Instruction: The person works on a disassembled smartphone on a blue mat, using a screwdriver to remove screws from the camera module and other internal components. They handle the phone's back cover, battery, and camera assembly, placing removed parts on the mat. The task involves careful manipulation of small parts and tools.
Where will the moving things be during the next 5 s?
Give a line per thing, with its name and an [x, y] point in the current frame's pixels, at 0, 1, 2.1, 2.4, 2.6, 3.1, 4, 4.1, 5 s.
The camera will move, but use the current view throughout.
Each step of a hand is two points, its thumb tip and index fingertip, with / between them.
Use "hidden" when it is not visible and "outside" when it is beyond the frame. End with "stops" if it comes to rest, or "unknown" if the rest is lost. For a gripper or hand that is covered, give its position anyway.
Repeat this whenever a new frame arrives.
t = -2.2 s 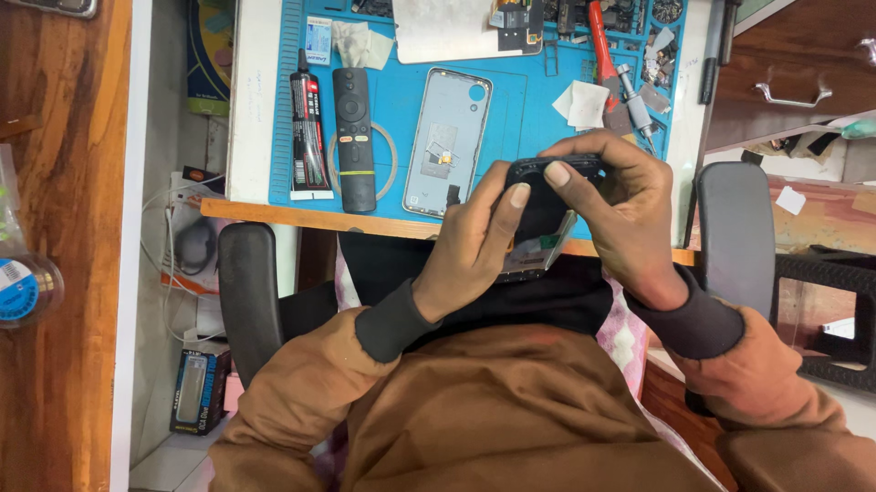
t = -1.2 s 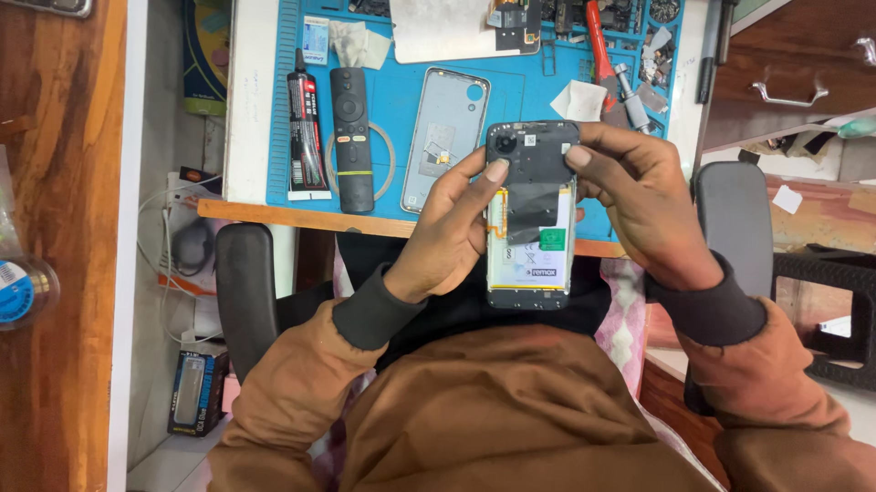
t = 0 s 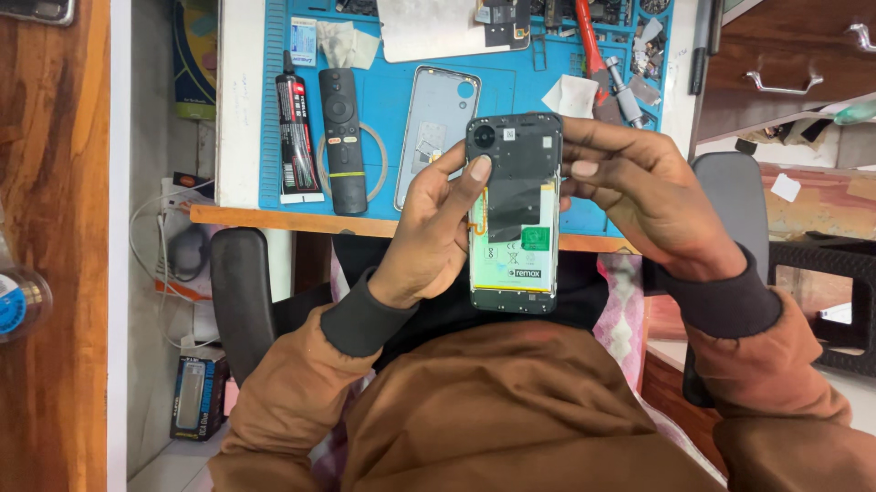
opened black smartphone with exposed battery: [515, 213] [515, 210] [528, 227] [530, 234] [534, 229] [563, 120] [518, 141] [517, 140] [516, 148]
silver precision screwdriver: [626, 100] [626, 100] [626, 100] [626, 100] [626, 100] [626, 100] hidden hidden [586, 33]
left hand: [479, 167]/[517, 145] [488, 178]/[514, 149] [515, 207]/[527, 140] [521, 211]/[534, 143] [522, 208]/[534, 142] [511, 104]/[525, 78] [506, 170]/[502, 119] [506, 175]/[499, 135] [511, 176]/[508, 127]
right hand: [582, 173]/[546, 126] [559, 174]/[549, 125] [563, 159]/[553, 144] [553, 157]/[551, 153] [550, 162]/[546, 153] [593, 34]/[585, 36] [552, 86]/[549, 58] [597, 54]/[619, 28] [589, 53]/[580, 27]

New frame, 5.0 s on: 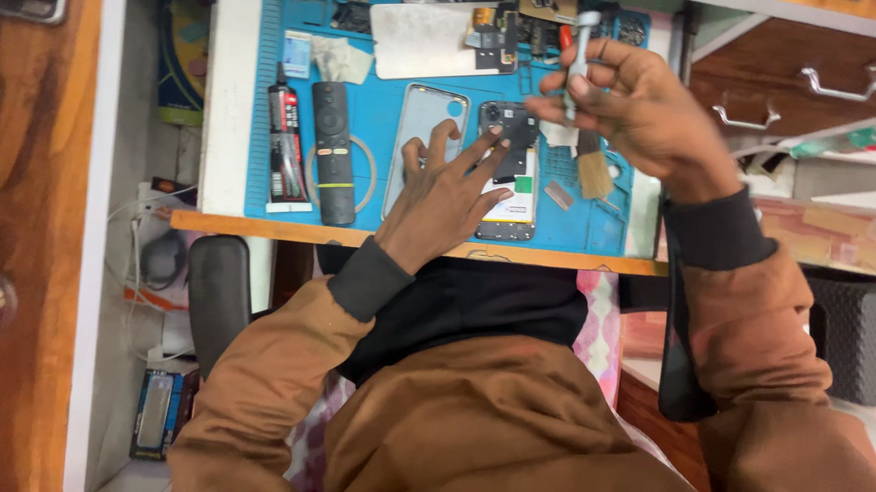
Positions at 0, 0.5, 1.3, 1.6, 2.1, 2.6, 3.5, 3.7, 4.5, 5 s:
silver precision screwdriver: [578, 71] [551, 61] [510, 88] [511, 81] [519, 84] [512, 90] [522, 78] [521, 78] [532, 75] [592, 48]
left hand: [504, 199]/[501, 152] [500, 191]/[502, 148] [501, 190]/[499, 146] [501, 190]/[498, 146] [501, 192]/[500, 149] [502, 193]/[499, 148] [500, 192]/[500, 148] [497, 191]/[500, 149] [500, 190]/[498, 155] [507, 154]/[502, 104]
right hand: [576, 88]/[568, 65] [544, 62]/[588, 7] [520, 91]/[516, 55] [514, 90]/[519, 40] [528, 81]/[524, 38] [539, 84]/[519, 45] [511, 85]/[524, 31] [536, 88]/[511, 35] [530, 81]/[525, 30] [563, 51]/outside

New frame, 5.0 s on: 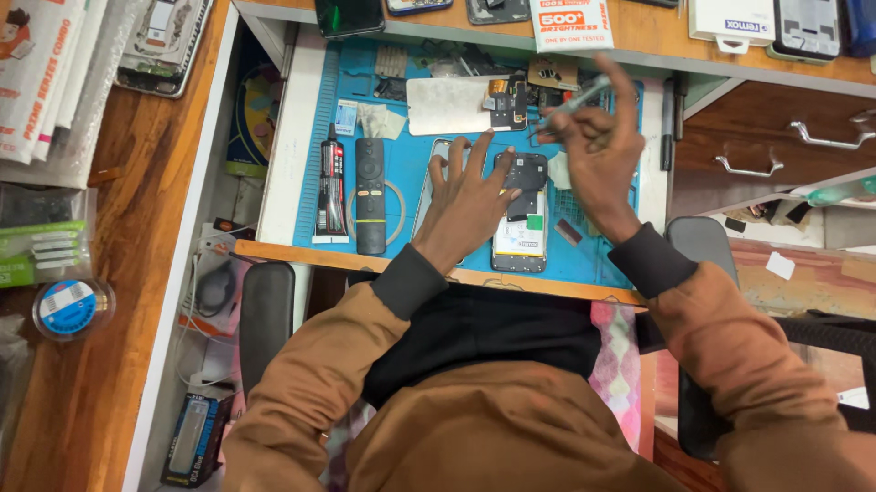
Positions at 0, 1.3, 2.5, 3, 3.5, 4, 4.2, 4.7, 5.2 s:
silver precision screwdriver: [569, 107] [475, 174] [464, 198] [495, 172] [501, 170] [504, 166] [503, 162] [510, 159] [515, 157]
left hand: [515, 196]/[510, 155] [442, 215]/[443, 199] [436, 204]/[439, 196] [468, 223]/[459, 203] [463, 208]/[459, 201] [458, 204]/[460, 195] [462, 201]/[465, 193] [467, 192]/[469, 182] [461, 189]/[462, 180]
right hand: [558, 112]/[602, 56] [469, 183]/[484, 125] [463, 207]/[469, 152] [494, 177]/[514, 128] [496, 175]/[523, 124] [499, 172]/[529, 120] [510, 171]/[526, 120] [517, 169]/[534, 117] [523, 165]/[538, 117]

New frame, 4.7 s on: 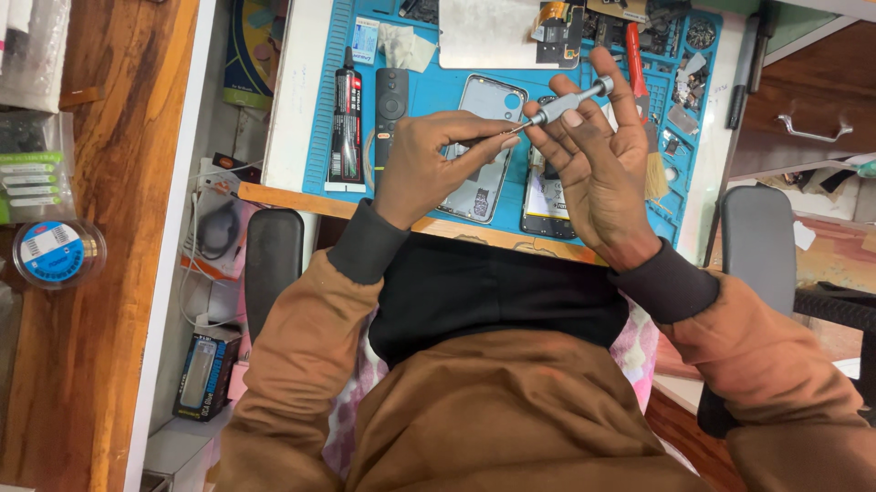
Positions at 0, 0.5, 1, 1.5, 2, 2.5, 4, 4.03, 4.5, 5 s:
silver precision screwdriver: [563, 105] [568, 103] [569, 103] [576, 106] [578, 109] [670, 99] [640, 114] [641, 114] [636, 114] [624, 118]
left hand: [508, 143]/[511, 130] [503, 139]/[505, 128] [503, 142]/[505, 131] [500, 144]/[503, 133] [502, 146]/[504, 130] [507, 155]/[510, 141] [537, 187]/[537, 176] stops
right hand: [572, 119]/[599, 52] [579, 114]/[603, 53] [574, 114]/[612, 50] [574, 123]/[645, 49] [571, 121]/[650, 47] [657, 122]/[738, 56] [626, 129]/[687, 65] [626, 128]/[688, 64] [620, 127]/[670, 65] [617, 137]/[644, 85]

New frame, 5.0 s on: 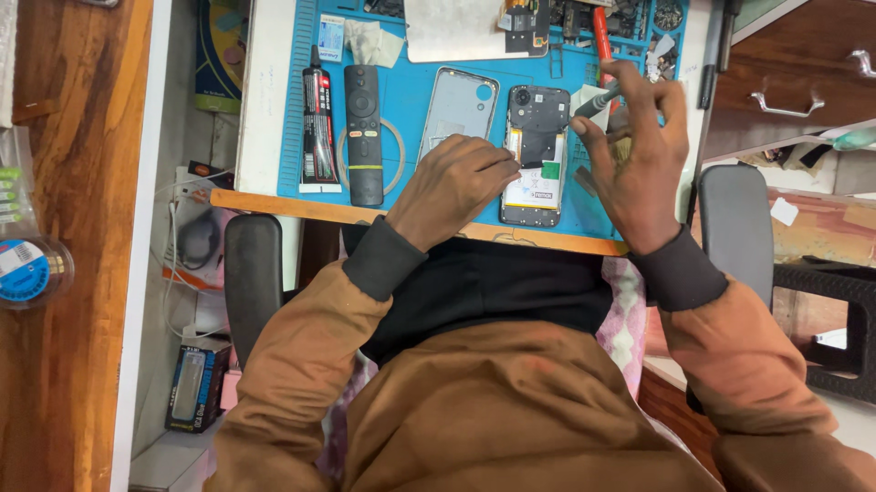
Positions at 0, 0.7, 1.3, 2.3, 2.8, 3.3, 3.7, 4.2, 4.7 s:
silver precision screwdriver: [594, 105] [585, 100] [588, 122] [598, 112] [588, 100] [592, 102] [592, 103] [550, 115] [571, 100]
left hand: [510, 181]/[510, 170] [513, 178]/[510, 171] [516, 171]/[514, 158] [510, 165]/[512, 149] [504, 183]/[514, 175] [504, 184]/[513, 174] [505, 184]/[514, 175] [507, 184]/[510, 171] [506, 174]/[505, 162]
right hand: [589, 125]/[611, 71] [599, 109]/[601, 56] [569, 132]/[637, 68] [581, 124]/[650, 62] [572, 109]/[631, 51] [579, 119]/[636, 57] [579, 118]/[639, 59] [554, 129]/[566, 74] [554, 119]/[582, 52]

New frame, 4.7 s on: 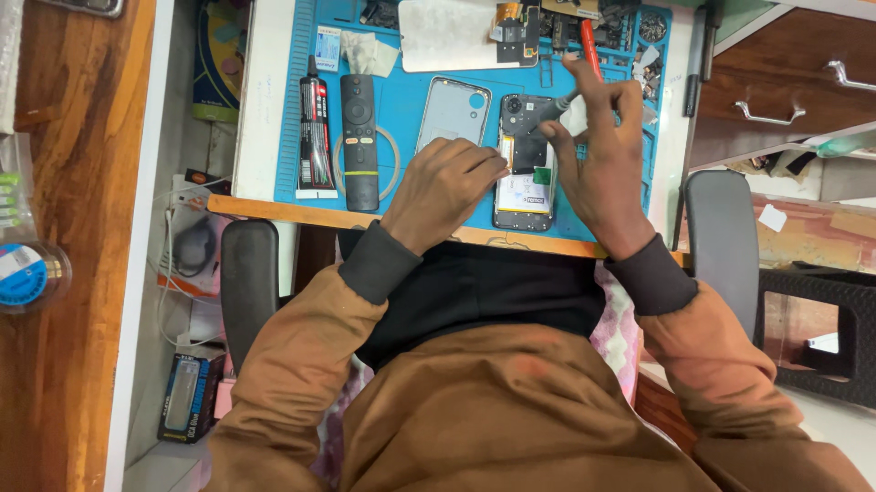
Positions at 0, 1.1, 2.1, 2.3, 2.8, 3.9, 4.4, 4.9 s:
silver precision screwdriver: [560, 105] [554, 112] [576, 104] [580, 105] [562, 114] [552, 85] stops
left hand: [500, 177]/[498, 166] [493, 169]/[494, 163] [499, 148]/[494, 132] [492, 140]/[488, 133] [501, 151]/[496, 142] [499, 164]/[497, 152] [500, 156]/[494, 152] [499, 157]/[488, 153]
right hand: [545, 124]/[569, 59] [551, 122]/[555, 75] [558, 113]/[619, 44] [561, 117]/[636, 59] [542, 130]/[612, 67] [533, 91]/[575, 34] stops

